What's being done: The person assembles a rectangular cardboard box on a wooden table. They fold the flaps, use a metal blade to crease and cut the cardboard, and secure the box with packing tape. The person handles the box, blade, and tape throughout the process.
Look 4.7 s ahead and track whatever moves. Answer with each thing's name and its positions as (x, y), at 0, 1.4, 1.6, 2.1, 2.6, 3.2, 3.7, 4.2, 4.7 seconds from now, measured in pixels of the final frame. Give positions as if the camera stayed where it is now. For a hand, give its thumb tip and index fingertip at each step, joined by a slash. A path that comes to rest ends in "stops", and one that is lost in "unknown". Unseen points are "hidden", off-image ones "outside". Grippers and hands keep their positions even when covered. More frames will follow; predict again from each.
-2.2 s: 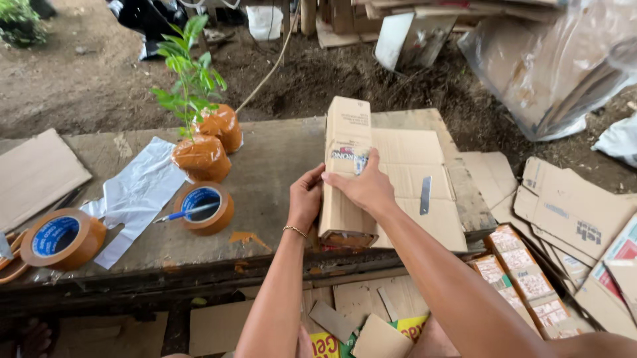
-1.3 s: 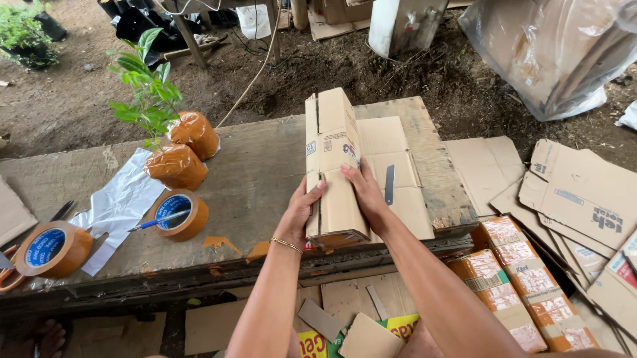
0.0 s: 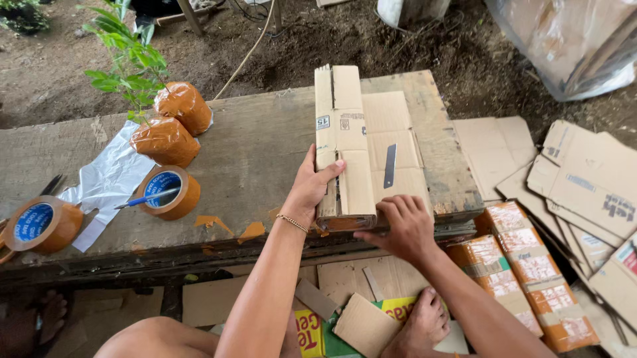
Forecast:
long folded cardboard box: (343, 147) (327, 151) (328, 149) (332, 155) (333, 159) (333, 159) (329, 151) (326, 140) (322, 141)
left hand: (343, 163)/(323, 144) (334, 166)/(312, 141) (330, 150)/(306, 136) (328, 126)/(313, 110) (319, 113)/(304, 97) (317, 120)/(298, 111) (337, 187)/(304, 161) (336, 183)/(303, 145) (330, 153)/(296, 138)
right hand: (357, 234)/(378, 205) (347, 170)/(351, 140) (347, 171)/(349, 140) (346, 140)/(352, 125) (335, 122)/(335, 92) (332, 123)/(331, 91) (329, 120)/(340, 104) (349, 179)/(355, 134) (342, 173)/(348, 129)

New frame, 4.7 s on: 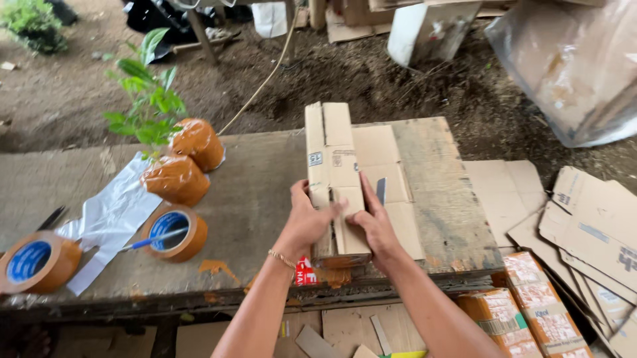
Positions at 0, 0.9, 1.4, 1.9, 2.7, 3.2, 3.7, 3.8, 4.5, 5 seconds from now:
long folded cardboard box: (334, 183) (335, 184) (334, 185) (333, 189) (337, 185) (340, 179) (339, 178) (340, 178) (344, 178) (348, 174)
flat metal blade: (381, 192) (396, 199) (375, 153) (353, 133) (358, 159) (375, 202) (398, 258) (434, 223) (456, 212) (456, 212)
left hand: (343, 197)/(307, 177) (355, 182)/(341, 153) (354, 185)/(342, 158) (353, 192)/(342, 163) (359, 187)/(347, 159) (361, 176)/(349, 150) (360, 174)/(346, 149) (360, 174)/(348, 149) (317, 166)/(300, 142) (321, 173)/(330, 168)
right hand: (354, 218)/(361, 172) (385, 213)/(403, 203) (373, 167)/(374, 159) (349, 142)/(349, 135) (362, 164)/(360, 164) (381, 247)/(373, 244) (415, 264)/(403, 248) (449, 238)/(443, 230) (312, 133)/(355, 137) (320, 178)/(370, 139)

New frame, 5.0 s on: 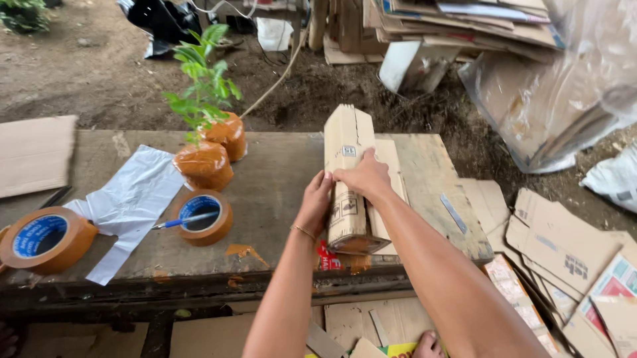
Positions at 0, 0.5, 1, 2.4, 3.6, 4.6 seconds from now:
long folded cardboard box: (354, 179) (369, 182) (371, 184) (376, 186) (372, 195) (378, 185)
left hand: (329, 177)/(334, 174) (361, 188)/(355, 173) (372, 195)/(356, 172) (379, 192)/(348, 161) (376, 181)/(350, 150) (384, 218)/(354, 191)
right hand: (333, 179)/(376, 149) (372, 175)/(371, 166) (378, 182)/(392, 181) (384, 167)/(382, 186) (391, 178)/(392, 154) (398, 216)/(398, 192)

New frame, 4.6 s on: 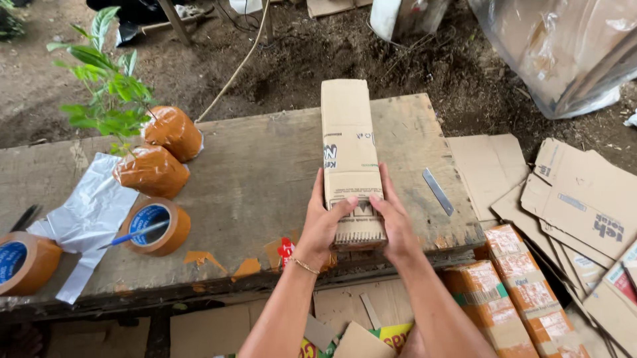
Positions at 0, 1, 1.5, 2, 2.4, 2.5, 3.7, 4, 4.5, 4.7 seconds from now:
long folded cardboard box: (351, 162) (353, 157) (359, 155) (340, 154) (346, 176) (350, 176) (319, 192) (311, 194) stops
left hand: (355, 202)/(329, 170) (356, 184)/(347, 171) (361, 182)/(350, 166) (339, 195)/(347, 172) (351, 214)/(328, 168) (351, 220)/(329, 168) (290, 221)/(309, 172) (327, 218)/(331, 191) (339, 216)/(332, 196) (339, 217)/(333, 197)
right hand: (375, 196)/(379, 166) (372, 169)/(366, 183) (379, 160)/(370, 175) (351, 164)/(358, 180) (352, 193)/(361, 185) (356, 199)/(357, 191) (347, 219)/(344, 176) (345, 220)/(340, 179) (388, 188)/(394, 155) (434, 198)/(472, 178)

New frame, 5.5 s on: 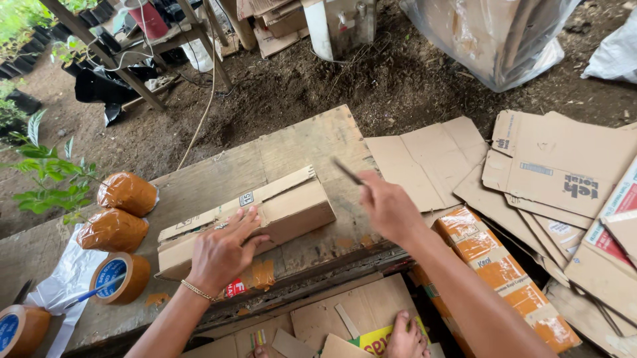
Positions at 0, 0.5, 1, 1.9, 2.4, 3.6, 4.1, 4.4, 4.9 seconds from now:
long folded cardboard box: (247, 223) (244, 223) (244, 221) (257, 223) (261, 220) (263, 217) (255, 217) stops
flat metal blade: (348, 173) (316, 196) (335, 195) (335, 211) (340, 181) (309, 192) (300, 191) (291, 206) (281, 211)
left hand: (264, 239)/(258, 220) (259, 241)/(253, 218) (263, 239)/(256, 217) (283, 232)/(275, 215) (289, 227)/(279, 212) (293, 219)/(278, 201) (295, 223)/(234, 165) (293, 225)/(233, 163) (293, 227)/(231, 159)
right hand: (362, 190)/(358, 186) (336, 207)/(323, 193) (326, 213)/(322, 226) (335, 225)/(330, 236) (345, 200)/(339, 212) (316, 209)/(310, 216) (310, 211)/(304, 222) (297, 226)/(297, 232) (290, 233)/(294, 224)

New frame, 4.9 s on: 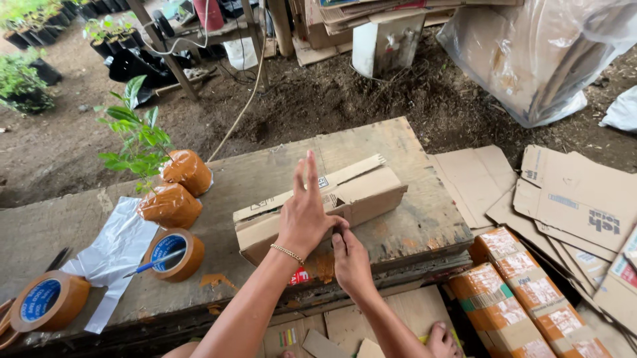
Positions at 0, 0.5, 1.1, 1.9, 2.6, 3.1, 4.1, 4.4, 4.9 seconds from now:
flat metal blade: (337, 209) (335, 226) (330, 228) hidden hidden hidden hidden hidden hidden
left hand: (349, 225)/(305, 151) (345, 215)/(342, 177) (348, 215)/(344, 194) (355, 221)/(347, 193) (356, 223)/(347, 195) (355, 222)/(344, 195) stops
right hand: (337, 233)/(337, 225) (333, 230)/(333, 238) (331, 236)/(324, 249) (305, 249)/(299, 263) (272, 287)/(271, 263) (267, 287)/(262, 287) (282, 273)/(274, 286) (277, 274)/(270, 280) (283, 265)/(276, 258)

